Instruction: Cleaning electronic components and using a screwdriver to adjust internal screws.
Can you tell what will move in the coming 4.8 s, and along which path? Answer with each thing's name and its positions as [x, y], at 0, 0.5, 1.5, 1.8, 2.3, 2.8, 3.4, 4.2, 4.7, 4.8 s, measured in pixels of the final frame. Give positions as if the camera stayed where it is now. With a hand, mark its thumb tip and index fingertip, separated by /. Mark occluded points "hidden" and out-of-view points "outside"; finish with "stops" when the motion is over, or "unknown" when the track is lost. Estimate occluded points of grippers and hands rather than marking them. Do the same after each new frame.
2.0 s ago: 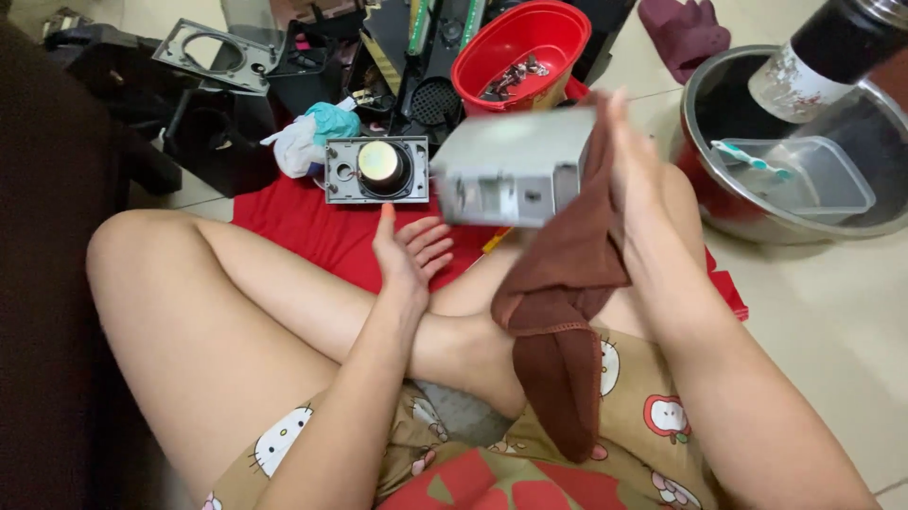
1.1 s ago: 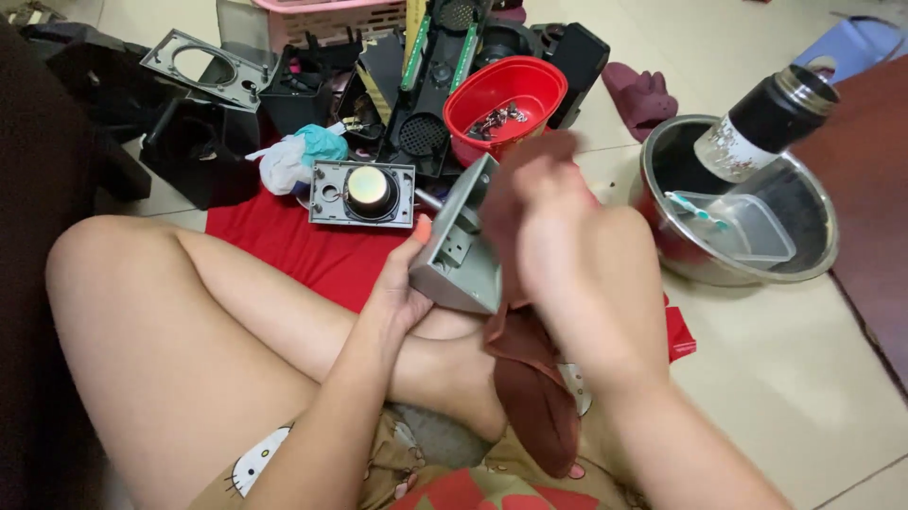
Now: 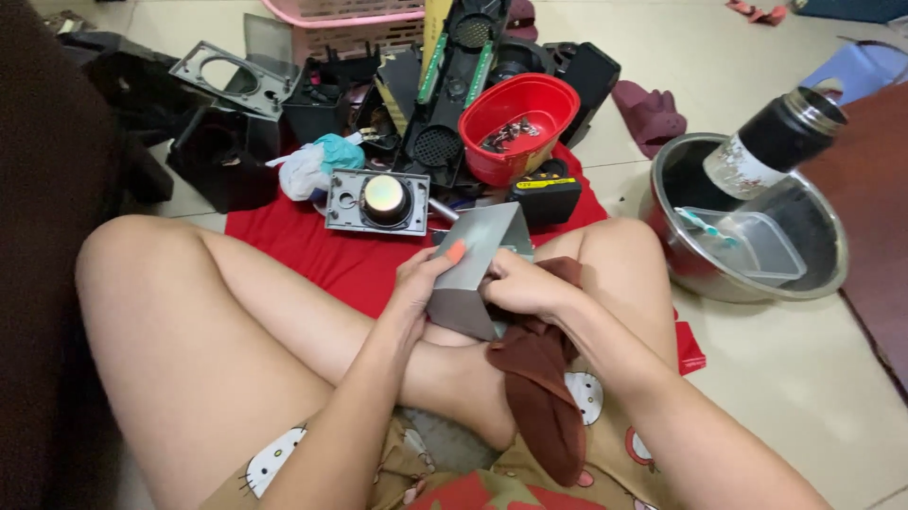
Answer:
gray plastic speaker housing: [477, 266] [448, 252] [454, 249] [454, 249] [454, 249] [454, 249] [454, 249] [302, 228] [254, 221] [254, 221]
brown cloth: [539, 366] [568, 285] [636, 295] [626, 284] [609, 285] [620, 319] [568, 317] stops
gray panel with speaker driver: [377, 203] [377, 203] [377, 203] [377, 203] [377, 203] [377, 203] [377, 203] [377, 203] [370, 190] [361, 193]
left hand: [461, 246]/[450, 250] [405, 240]/[402, 243] [621, 328]/[626, 298] [607, 324]/[598, 274] [566, 217]/[570, 210] [559, 382]/[562, 369] [535, 395]/[526, 343] [303, 260]/[295, 252] [360, 288]/[309, 250] [367, 291]/[321, 252]
right hand: [492, 299]/[463, 293] [660, 244]/[666, 217] [663, 338]/[678, 313] [700, 295]/[696, 280] [737, 289]/[732, 279] [781, 396]/[763, 388] [479, 303]/[483, 239] [359, 241]/[356, 235] [348, 214]/[319, 178] [365, 216]/[346, 173]

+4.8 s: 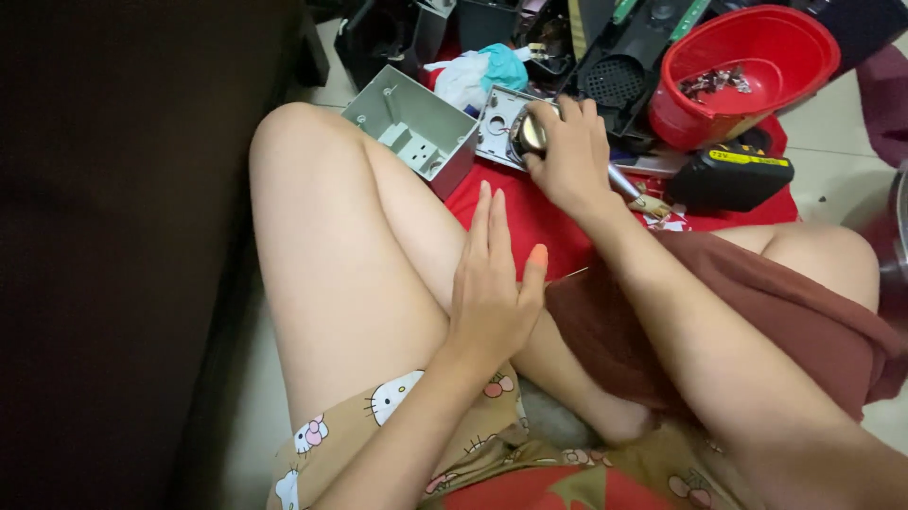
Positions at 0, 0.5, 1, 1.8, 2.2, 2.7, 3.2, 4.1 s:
gray panel with speaker driver: [522, 130] [532, 226] [535, 243] stops
yellow and red screwdriver: hidden hidden hidden hidden hidden [722, 244] [738, 219] [676, 275]
left hand: [541, 254]/[502, 196] [545, 258]/[523, 226] [551, 292]/[528, 273] [552, 295]/[525, 288] [554, 291]/[525, 283] [567, 295]/[546, 285] [684, 311]/[671, 265] [619, 285]/[637, 261]
right hand: [532, 160]/[530, 106] [554, 251]/[548, 200] [617, 261]/[628, 249] [638, 277]/[641, 248] [635, 272]/[652, 252] [736, 271]/[718, 236] [798, 231]/[814, 217] [714, 275]/[734, 246]

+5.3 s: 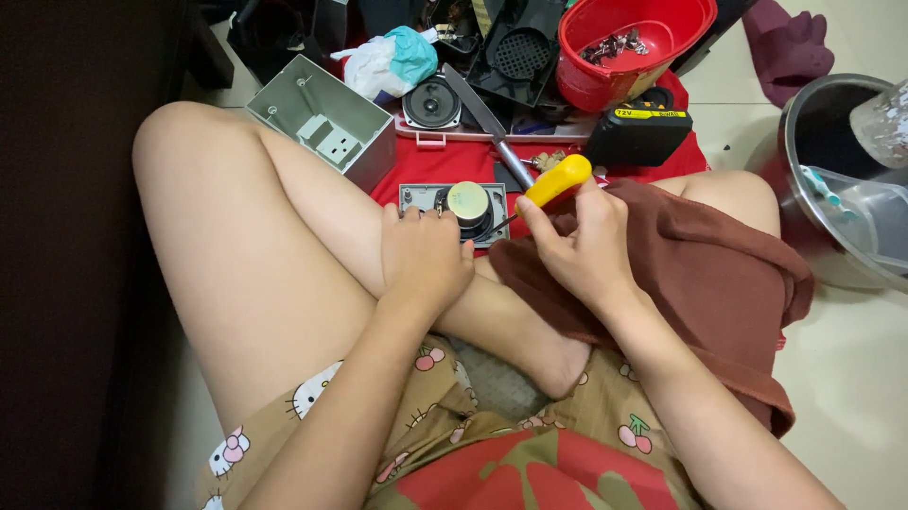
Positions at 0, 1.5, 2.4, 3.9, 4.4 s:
yellow and red screwdriver: [539, 194] [527, 182] [521, 201] [517, 206] [527, 200]
left hand: [470, 242]/[443, 230] [517, 216]/[517, 217] [527, 221]/[503, 213] [530, 223]/[521, 192] [531, 222]/[521, 191]
right hand: [523, 204]/[543, 192] [499, 208]/[524, 191] [506, 206]/[539, 192] [541, 207]/[520, 181] [536, 198]/[533, 187]

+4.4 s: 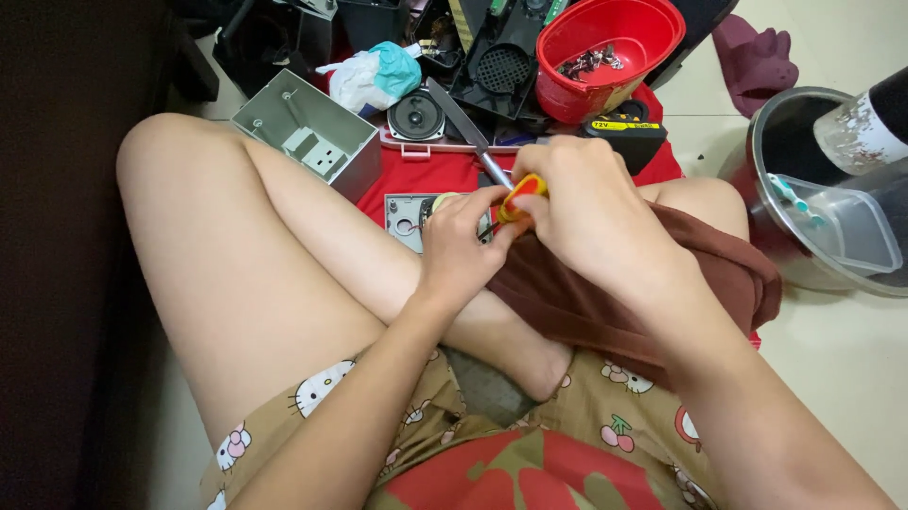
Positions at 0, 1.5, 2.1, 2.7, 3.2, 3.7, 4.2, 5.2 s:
yellow and red screwdriver: [514, 205] [515, 198] [517, 197] [513, 196] [514, 196] [515, 194] [512, 194] [486, 191]
left hand: [518, 227]/[507, 197] [520, 226]/[505, 197] [522, 227]/[508, 202] [516, 223]/[502, 196] [516, 222]/[500, 198] [516, 224]/[500, 198] [509, 227]/[501, 199] [508, 215]/[483, 191]
right hand: [523, 203]/[520, 193] [510, 202]/[524, 169] [512, 199]/[541, 177] [501, 194]/[554, 192] [499, 191]/[543, 185] [501, 193]/[544, 186] [493, 193]/[542, 187] [548, 223]/[527, 184]

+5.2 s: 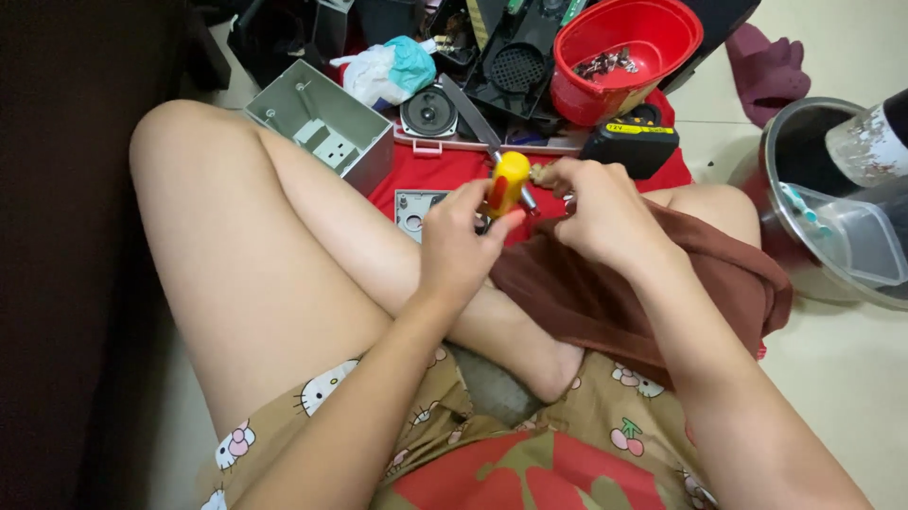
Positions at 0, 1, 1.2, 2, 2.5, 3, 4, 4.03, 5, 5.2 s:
yellow and red screwdriver: [502, 191] [436, 183] [434, 182] [436, 187] [411, 181] [427, 188] [424, 184] [423, 181] [430, 182] [494, 227]
left hand: [524, 216]/[500, 191] [475, 200]/[439, 180] [469, 199]/[434, 178] [470, 200]/[434, 180] [440, 173]/[425, 176] [426, 154]/[444, 178] [423, 150]/[440, 172] [422, 150]/[440, 171] [446, 158]/[454, 174] [511, 224]/[521, 232]
right hand: [562, 225]/[542, 185] [492, 244]/[497, 243] [484, 249]/[494, 241] [486, 244]/[494, 241] [506, 222]/[503, 222] [525, 192]/[523, 191] [540, 190]/[526, 188] [541, 191]/[527, 190] [540, 193]/[523, 198] [547, 182]/[510, 214]

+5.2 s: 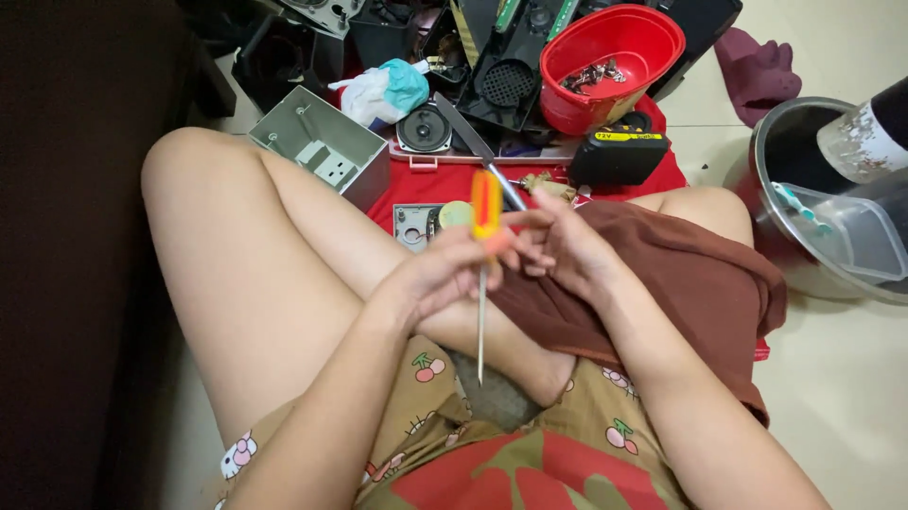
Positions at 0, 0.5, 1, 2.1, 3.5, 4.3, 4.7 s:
gray panel with speaker driver: [440, 225] [457, 235] [461, 236] [472, 240] [472, 240] [467, 229] [464, 233]
yellow and red screwdriver: [485, 238] [541, 228] [531, 232] [553, 226] [517, 232] [493, 202] [478, 223]
left hand: [501, 235]/[512, 241] [483, 224]/[469, 199] [458, 254]/[449, 219] [432, 238]/[414, 213] [413, 237]/[394, 239] [503, 261]/[495, 234] [498, 236]/[487, 235]
right hand: [535, 193]/[503, 225] [558, 179]/[529, 214] [551, 177]/[522, 216] [565, 188]/[564, 209] [496, 227]/[515, 234] [480, 194]/[503, 179] [483, 235]/[468, 213]

